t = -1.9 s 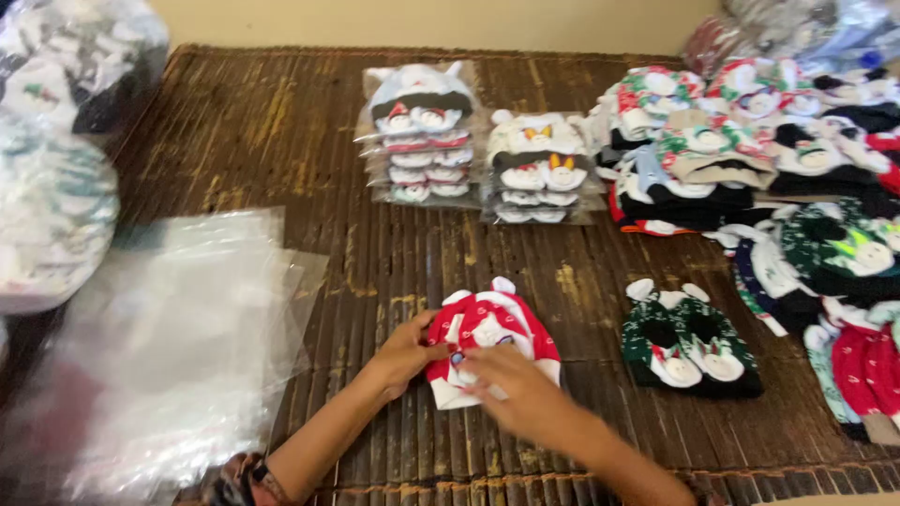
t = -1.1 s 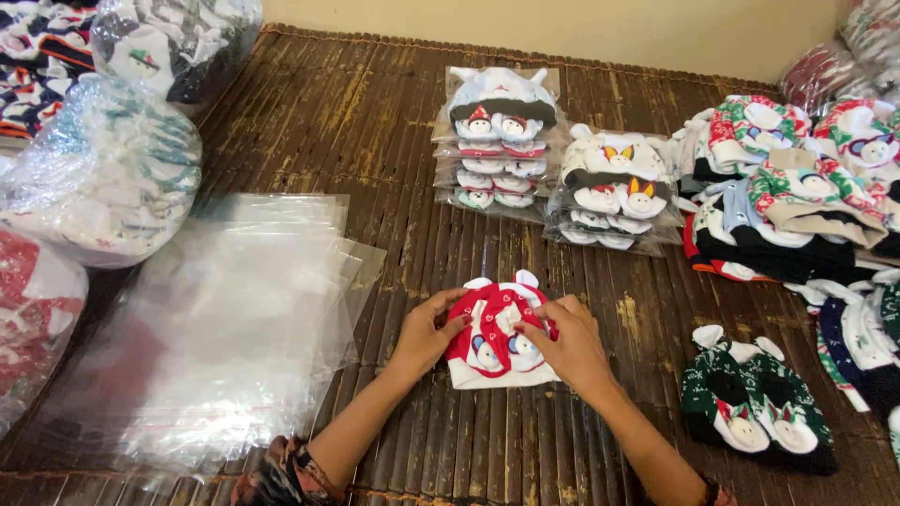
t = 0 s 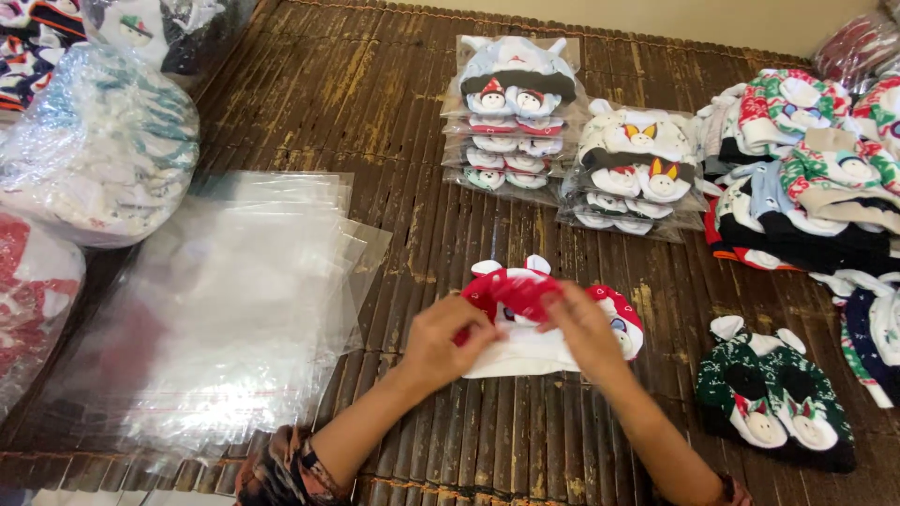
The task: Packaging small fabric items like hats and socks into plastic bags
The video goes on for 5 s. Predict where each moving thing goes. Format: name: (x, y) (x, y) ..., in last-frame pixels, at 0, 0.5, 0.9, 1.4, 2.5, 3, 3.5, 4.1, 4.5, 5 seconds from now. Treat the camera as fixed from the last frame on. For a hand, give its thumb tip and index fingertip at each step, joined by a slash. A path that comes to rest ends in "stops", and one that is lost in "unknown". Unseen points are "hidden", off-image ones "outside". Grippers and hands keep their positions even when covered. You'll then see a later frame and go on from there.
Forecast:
red and white baby hat: (515, 323) (519, 310) (527, 305) (523, 312) (517, 315) (521, 316) (517, 313) (519, 314) (513, 319) (517, 323)
red baby bootie with bear face: (523, 297) (579, 302) (517, 350) (497, 367) (491, 375) (502, 405) stops
red baby bootie with bear face: (619, 322) (619, 322) (619, 322) (619, 322) (619, 322) (619, 322) (619, 322) (604, 311) (618, 335) (531, 366)
left hand: (496, 330)/(491, 330) (495, 333)/(496, 328) (500, 328)/(509, 312) (476, 309)/(481, 294) (460, 317)/(475, 276) (490, 324)/(495, 318) (490, 345)/(492, 345) (521, 363)/(535, 350) (520, 346)/(520, 341) (527, 335)/(530, 329)
right hand: (549, 300)/(537, 285) (604, 296)/(594, 291) (521, 370)/(517, 337) (525, 387)/(501, 358) (495, 392)/(509, 370) (521, 375)/(524, 367) (531, 366)/(521, 352) (616, 341)/(598, 324) (644, 339)/(635, 311) (527, 412)/(510, 380)

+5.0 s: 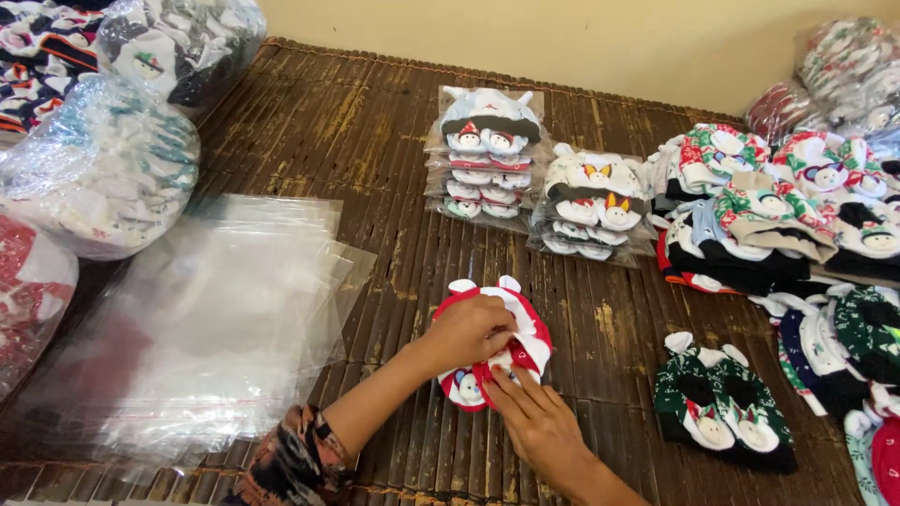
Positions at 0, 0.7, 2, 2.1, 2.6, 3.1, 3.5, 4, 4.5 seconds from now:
red baby bootie with bear face: (508, 365) (531, 373) (524, 378) (524, 379) (524, 387) (527, 383) stops
left hand: (504, 337)/(507, 332) (507, 360)/(515, 349) (498, 370)/(518, 346) (495, 369)/(517, 347) (499, 370)/(513, 360) (502, 366)/(515, 354) (513, 373)/(519, 356) (503, 349)/(513, 342) (247, 349)/(242, 314)
right hand: (505, 413)/(489, 381) (569, 392)/(548, 367) (534, 375)/(543, 365) (533, 378)/(535, 371) (537, 389)/(536, 380) (553, 384)/(542, 363) (547, 381)/(549, 374) (555, 372)/(558, 359) (577, 383)/(570, 374)

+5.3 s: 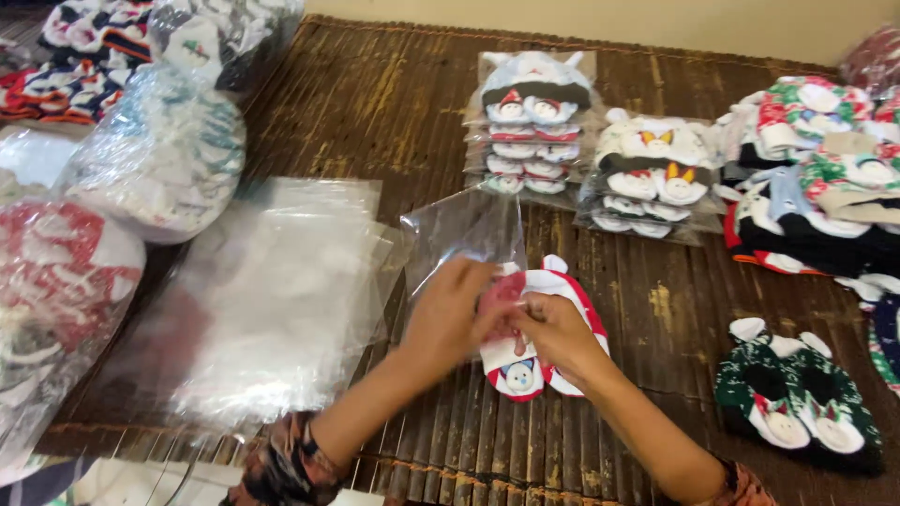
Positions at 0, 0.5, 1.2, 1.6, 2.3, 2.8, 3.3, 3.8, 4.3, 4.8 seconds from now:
red and white baby hat: (546, 312) (546, 312) (537, 315) (562, 335) (562, 361) (566, 364) (566, 364) (560, 362) (550, 359) (546, 333)
red baby bootie with bear face: (517, 377) (517, 377) (523, 377) (546, 404) (569, 433) (567, 438) (563, 429) (568, 429) (556, 430) (550, 406)
red baby bootie with bear face: (568, 381) (568, 381) (575, 375) (605, 400) (617, 420) (614, 419) (610, 419) (607, 418) (598, 406) (588, 381)
clear plastic bag: (464, 260) (504, 272) (490, 258) (499, 265) (504, 282) (490, 283) (499, 278) (491, 277) (506, 284) (507, 276)
left hand: (511, 305)/(499, 272) (511, 333)/(518, 321) (472, 287)/(471, 280) (489, 279)/(505, 275) (527, 344)/(529, 331) (524, 319)/(536, 315) (553, 334)/(564, 319) (550, 348)/(558, 305) (549, 368)/(564, 331) (549, 382)/(575, 350)
right hand: (502, 310)/(500, 320) (555, 292)/(564, 324) (564, 329)/(591, 335) (576, 347)/(590, 322) (588, 367)/(599, 350) (537, 389)/(528, 340) (531, 366)/(537, 344) (602, 373)/(592, 355) (589, 369)/(590, 345) (598, 356)/(612, 330)

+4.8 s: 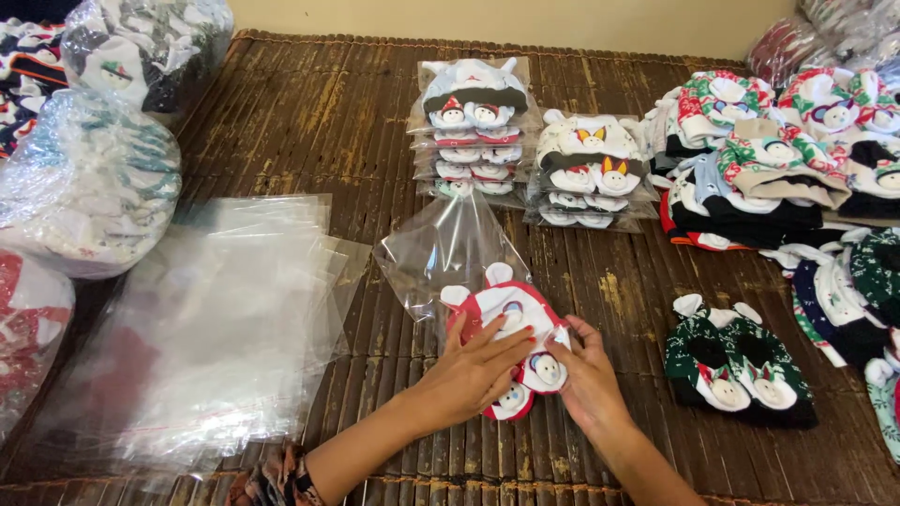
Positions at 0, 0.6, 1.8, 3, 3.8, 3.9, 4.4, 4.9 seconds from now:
red and white baby hat: (503, 330) (500, 331) (475, 339) (486, 313) (478, 303) (478, 309) (463, 287) (454, 262)
red baby bootie with bear face: (509, 399) (508, 393) (465, 399) (470, 368) hidden hidden hidden (436, 306)
red baby bootie with bear face: (546, 371) (545, 372) (508, 389) (514, 368) (516, 344) (515, 347) (497, 323) (478, 300)
clear plastic bag: (461, 278) (460, 288) (467, 304) (473, 300) (466, 292) stops
left hand: (509, 377)/(530, 343) (496, 412)/(497, 350) (442, 400)/(441, 360) (443, 360)/(440, 353) (484, 351)/(502, 319) (485, 351)/(506, 322) (481, 370)/(501, 335) (481, 367)/(497, 334)
right hand: (554, 347)/(566, 321) (579, 359)/(544, 308) (539, 371)/(532, 354) (536, 352)/(546, 351) (482, 387)/(481, 348) (484, 391)/(488, 360) (465, 374)/(464, 347) (425, 333)/(445, 284)

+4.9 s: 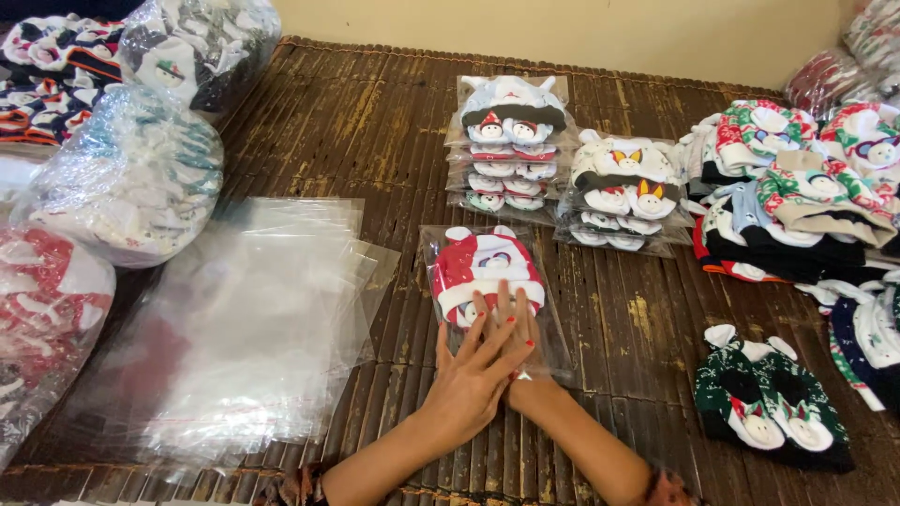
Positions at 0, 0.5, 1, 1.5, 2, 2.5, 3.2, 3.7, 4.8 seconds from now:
red and white baby hat: (487, 271) (486, 267) (492, 273) (491, 276) (496, 275) (493, 282) (676, 163) (641, 154) (634, 166)
red baby bootie with bear face: (465, 313) (472, 309) (474, 313) (474, 318) (473, 305) (466, 323) (629, 215) (619, 188) hidden
red baby bootie with bear face: (509, 311) (512, 309) (514, 313) (515, 318) (519, 307) (509, 326) (679, 225) (660, 193) (660, 202)
clear plastic bag: (495, 304) (496, 303) (500, 311) (500, 314) (499, 289) (492, 292) (677, 170) (641, 162) (633, 175)
left hand: (508, 379)/(528, 347) (439, 322)/(433, 291) (431, 336)/(415, 296) (439, 344)/(436, 346) (431, 327)/(433, 323) (434, 301)/(414, 289) (600, 198)/(607, 170) (588, 187)/(589, 183) (624, 218)/(649, 190)
right hand: (451, 340)/(476, 293) (587, 343)/(579, 350) (568, 325)/(566, 329) (561, 326)/(559, 333) (570, 322)/(562, 323) (552, 306)/(564, 293) (736, 221)/(731, 204) (695, 199)/(687, 182) (684, 318)/(686, 290)

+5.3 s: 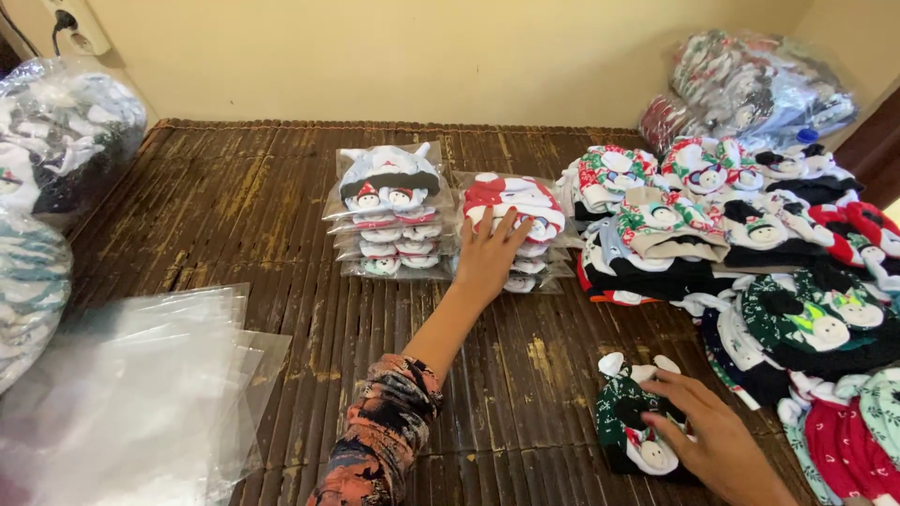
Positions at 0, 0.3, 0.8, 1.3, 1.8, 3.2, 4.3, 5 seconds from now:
green patterned baby hat: (652, 419) (650, 413) (619, 386) (437, 405) (435, 403) (451, 398) (442, 391) (432, 385)
green baby bootie with rabbit face: (640, 433) (637, 427) (608, 391) (403, 429) (405, 421) (493, 368) (424, 450) (423, 451)
green baby bootie with rabbit face: (679, 410) (678, 405) (580, 402) (455, 398) (457, 402) hidden (529, 376) (529, 376)
left hand: (504, 253)/(526, 218) (498, 264)/(524, 224) (486, 387)/(500, 352) (380, 382)/(380, 366) (406, 412)/(393, 387) (410, 440)/(425, 414) (411, 436)/(428, 412) (408, 437)/(408, 412)
right hand: (648, 424)/(645, 390) outside/(651, 421) (629, 415)/(633, 394) (433, 451)/(418, 415) (460, 395)/(469, 386) (520, 357)/(512, 344) (448, 465)/(428, 440) (438, 452)/(450, 428)

